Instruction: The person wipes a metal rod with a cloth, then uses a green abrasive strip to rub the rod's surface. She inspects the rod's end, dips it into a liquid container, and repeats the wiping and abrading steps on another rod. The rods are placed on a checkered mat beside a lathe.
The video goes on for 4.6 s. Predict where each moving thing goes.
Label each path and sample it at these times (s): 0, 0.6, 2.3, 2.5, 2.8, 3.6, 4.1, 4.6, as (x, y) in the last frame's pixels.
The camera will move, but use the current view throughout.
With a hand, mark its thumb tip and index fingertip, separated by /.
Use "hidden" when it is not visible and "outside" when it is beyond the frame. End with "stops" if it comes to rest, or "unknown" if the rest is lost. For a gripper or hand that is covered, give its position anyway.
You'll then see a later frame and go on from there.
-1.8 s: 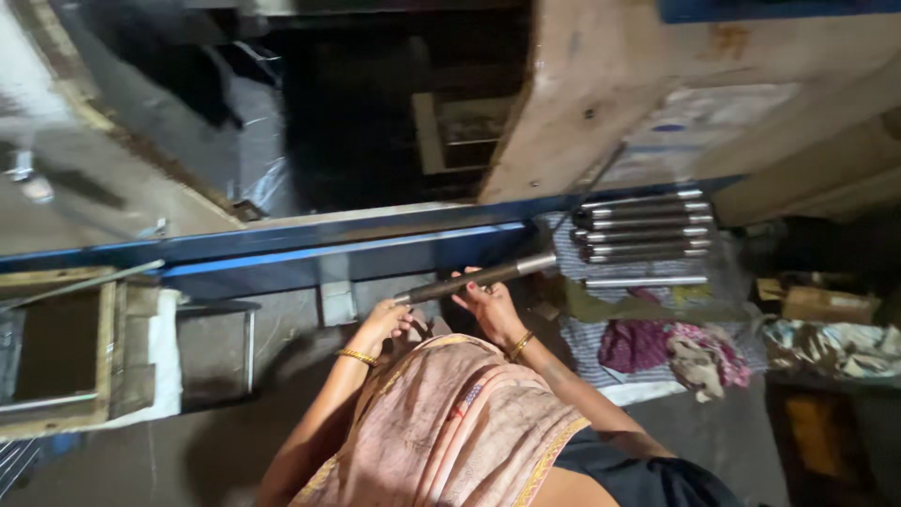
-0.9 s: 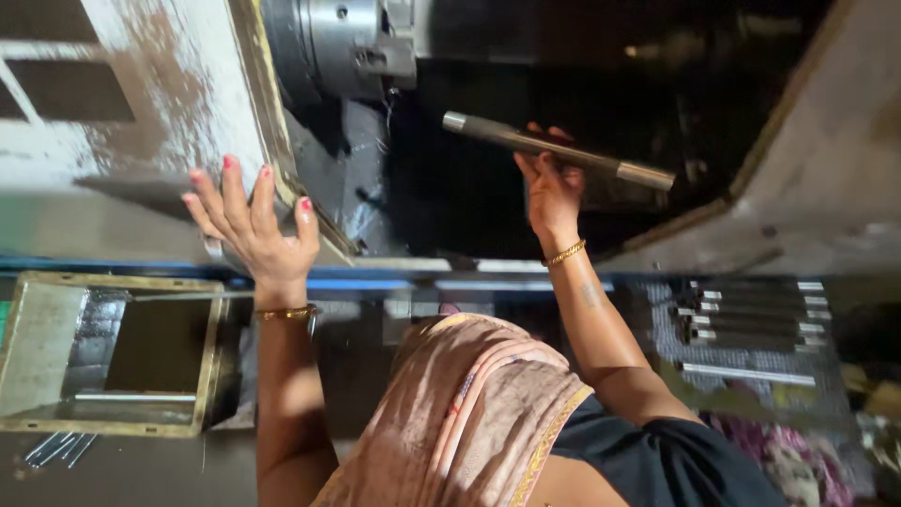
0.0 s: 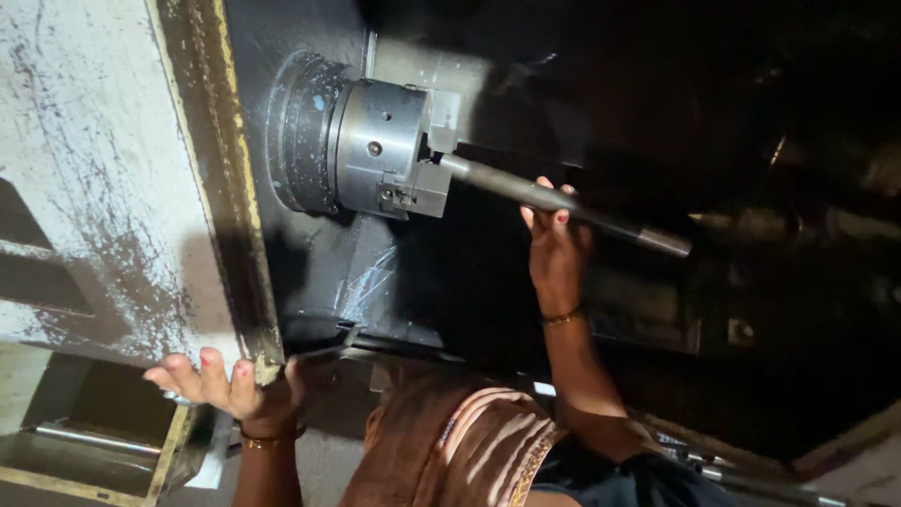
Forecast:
dark metal rod with bright ends: (563, 206) (557, 185) (571, 223) stops
sliding lathe door with handle: (113, 190) (113, 190) (113, 190) (185, 217) (209, 232) (201, 222) (192, 215) (155, 207)
left hand: (294, 365)/(245, 360) (291, 372)/(242, 365) (219, 445)/(163, 426) (160, 439)/(120, 429) (154, 407)/(144, 402) (158, 416)/(156, 410) (165, 411)/(159, 404) (178, 395)/(172, 396)
right hand: (562, 211)/(564, 184) (558, 192)/(554, 172) (886, 490)/outside (865, 462)/(878, 477) unknown

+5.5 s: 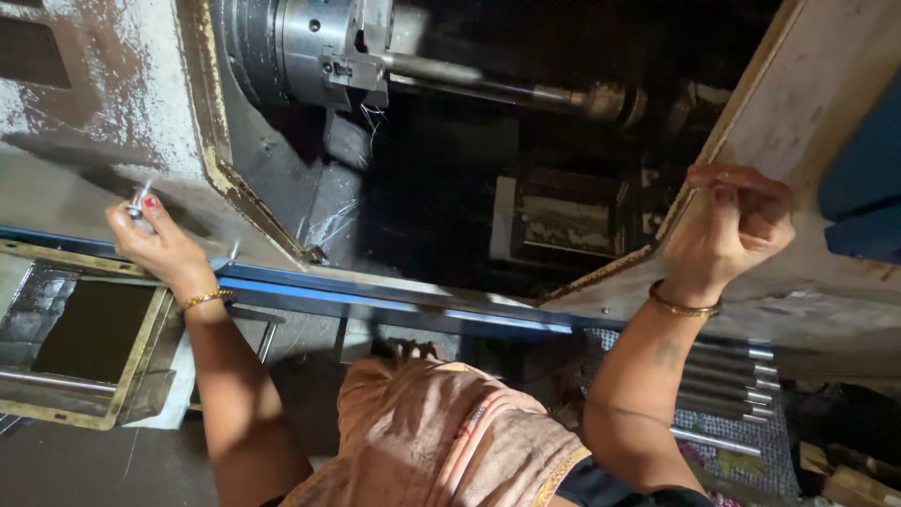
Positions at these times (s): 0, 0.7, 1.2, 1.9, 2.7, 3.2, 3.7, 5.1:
sliding lathe door with handle: (106, 134) (112, 131) (106, 127) (119, 124) hidden hidden (173, 225) (323, 160)
right hand: (725, 183)/(732, 181) (725, 183)/(729, 187) (726, 186)/(733, 208) (722, 190)/(727, 185) (770, 269)/(816, 229) outside outside (680, 265)/(710, 229)

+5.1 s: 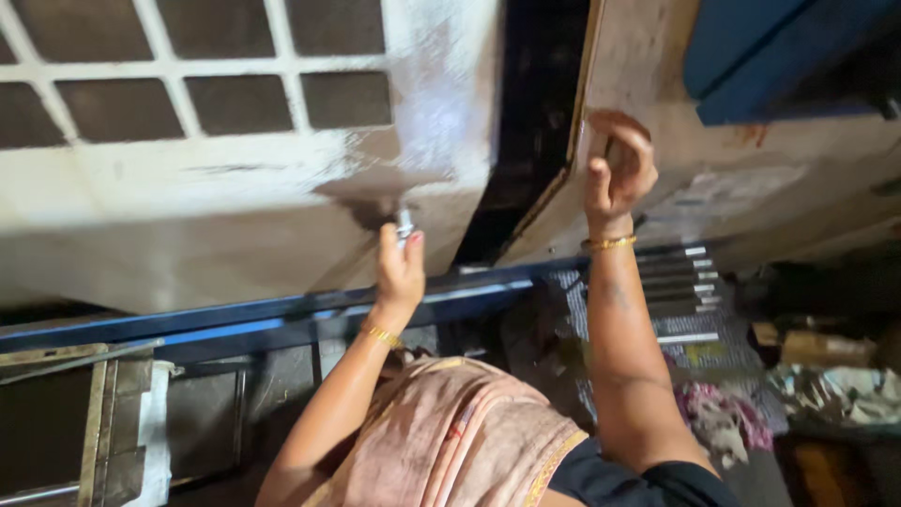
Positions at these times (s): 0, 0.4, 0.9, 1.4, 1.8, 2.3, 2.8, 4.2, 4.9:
sliding lathe door with handle: (239, 162) (285, 186) (307, 213) stops
beige rag with pink floral border: (724, 421) (724, 421) (724, 421) (724, 421) (724, 421) (732, 424) (827, 388) (627, 341) (614, 361)
left hand: (417, 236)/(410, 242) (485, 230)/(473, 215) (461, 313)/(438, 283) (458, 425)/(458, 411) (541, 408)/(540, 397) (599, 400)/(597, 389) (616, 389)/(613, 379) (667, 341)/(665, 339) (675, 352)/(671, 353)
right hand: (594, 160)/(611, 123) (562, 266)/(573, 243) (609, 361)/(554, 327) (590, 406)/(577, 391) (649, 414)/(654, 405) (714, 439)/(723, 433) outside (628, 355)/(634, 323) (644, 365)/(636, 357)

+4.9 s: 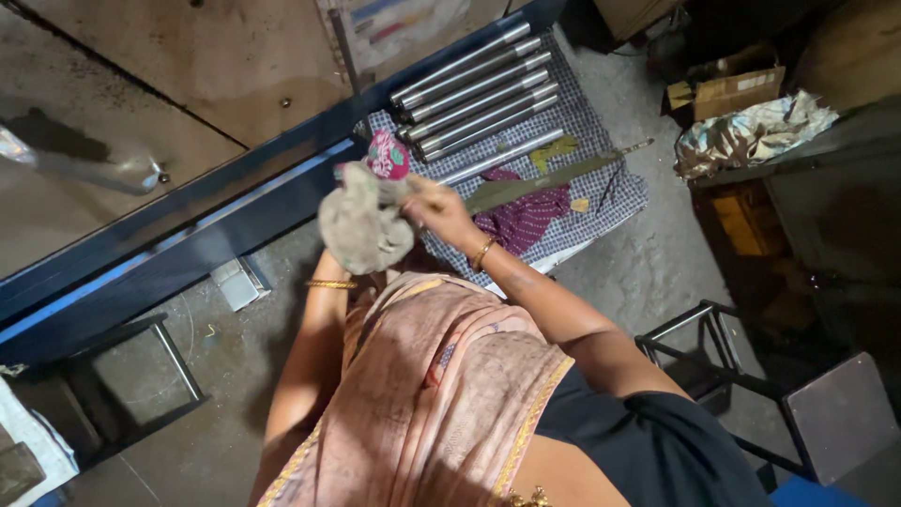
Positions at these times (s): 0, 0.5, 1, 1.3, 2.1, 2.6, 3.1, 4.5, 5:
beige rag with pink floral border: (369, 208) (353, 223) (330, 250) (298, 276) (232, 334) (68, 425) (120, 368) (282, 384) (267, 414)
shiny steel rod: (500, 158) (497, 157) (505, 173) (518, 192) (242, 298) (227, 372) (258, 334) (222, 308) (246, 330)
left hand: (372, 185)/(389, 185) (373, 216)/(377, 198) (339, 237)/(353, 212) (266, 235)/(316, 226) (158, 330)/(186, 310) (44, 400)/(30, 398) (69, 362)/(17, 369) (291, 419)/(296, 383) (306, 426)/(314, 393)
right hand: (401, 202)/(397, 195) (436, 151)/(437, 172) (469, 180)/(463, 186) (482, 205)/(484, 216) (320, 372)/(322, 339) (299, 448)/(294, 426) (337, 392)/(325, 372) (335, 442)/(323, 399) (256, 432)/(223, 403)

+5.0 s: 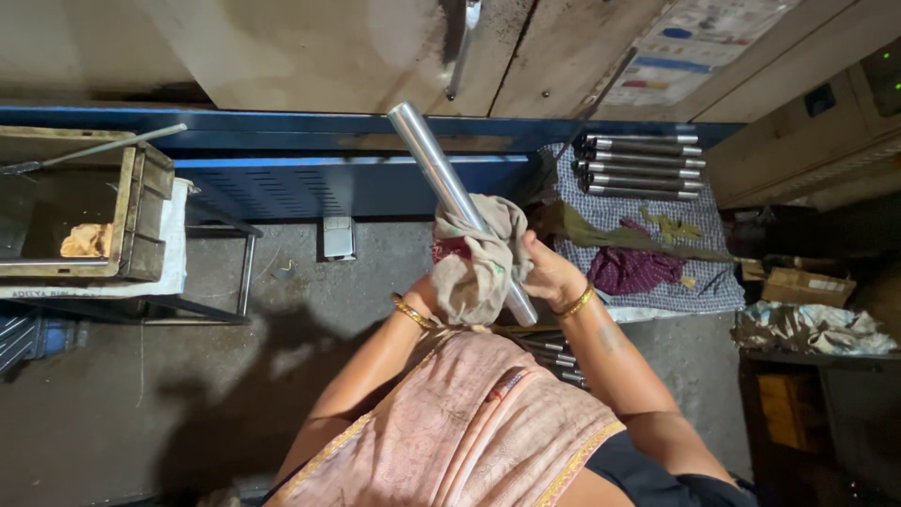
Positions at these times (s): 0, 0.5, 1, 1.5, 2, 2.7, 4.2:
beige rag with pink floral border: (479, 259) (475, 245) (484, 269) (524, 289) (507, 188) (510, 264) (516, 271)
shiny steel rod: (462, 211) (466, 201) (442, 231) (451, 234) (452, 209) (448, 228) (438, 214)
left hand: (501, 283)/(511, 266) (410, 246)/(421, 239) (372, 149)/(386, 183) (376, 151)/(377, 181) (452, 175)/(440, 199) (404, 164)/(397, 190) (362, 128)/(361, 162)
right hand: (529, 232)/(476, 223) (494, 279)/(494, 228) (489, 300)/(481, 268) (524, 311)/(515, 275) (490, 293)/(501, 226) (500, 286)/(513, 250) (517, 280)/(525, 257)

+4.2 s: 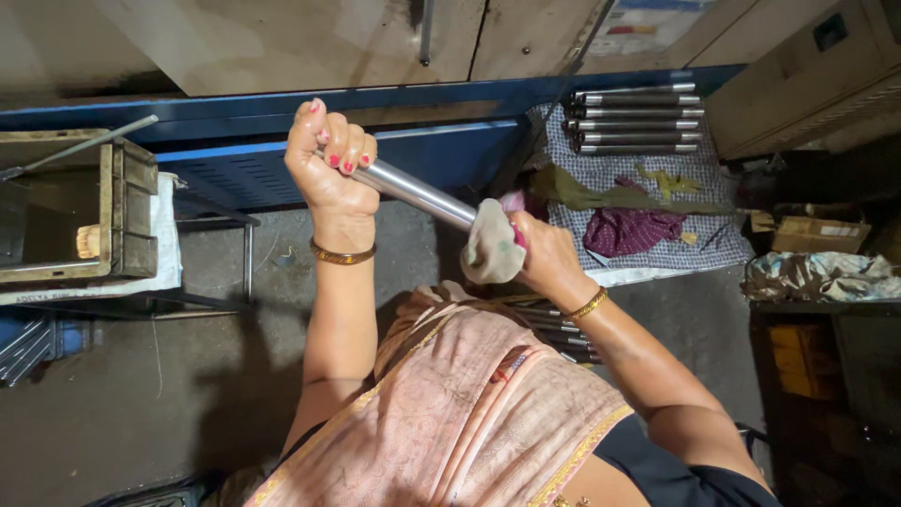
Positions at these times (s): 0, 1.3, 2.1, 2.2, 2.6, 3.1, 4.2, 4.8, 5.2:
beige rag with pink floral border: (496, 242) (544, 159) (636, 127) (671, 136) (657, 118) (639, 117) stops
shiny steel rod: (408, 189) (534, 166) (584, 153) (583, 148) (583, 121) (565, 100) (495, 28) (431, 43) (375, 58)
long olive green strip: (626, 200) (626, 200) (626, 200) (626, 200) (626, 200) (659, 177) (730, 123) (618, 115) (595, 100)
left hand: (313, 104)/(317, 141) (510, 227)/(509, 203) (569, 181)/(567, 171) (569, 174)/(567, 163) (591, 155)/(580, 145) (579, 134)/(567, 128) (540, 44)/(527, 46) (459, 26)/(449, 36) (389, 29)/(387, 45)
right hand: (500, 251)/(506, 226) (570, 152)/(553, 134) (655, 114)/(663, 96) (689, 106)/(691, 92) (645, 110)/(653, 104) (690, 185)/(697, 208) (737, 134)/(736, 132) (601, 158)/(602, 143) (643, 150)/(642, 141)

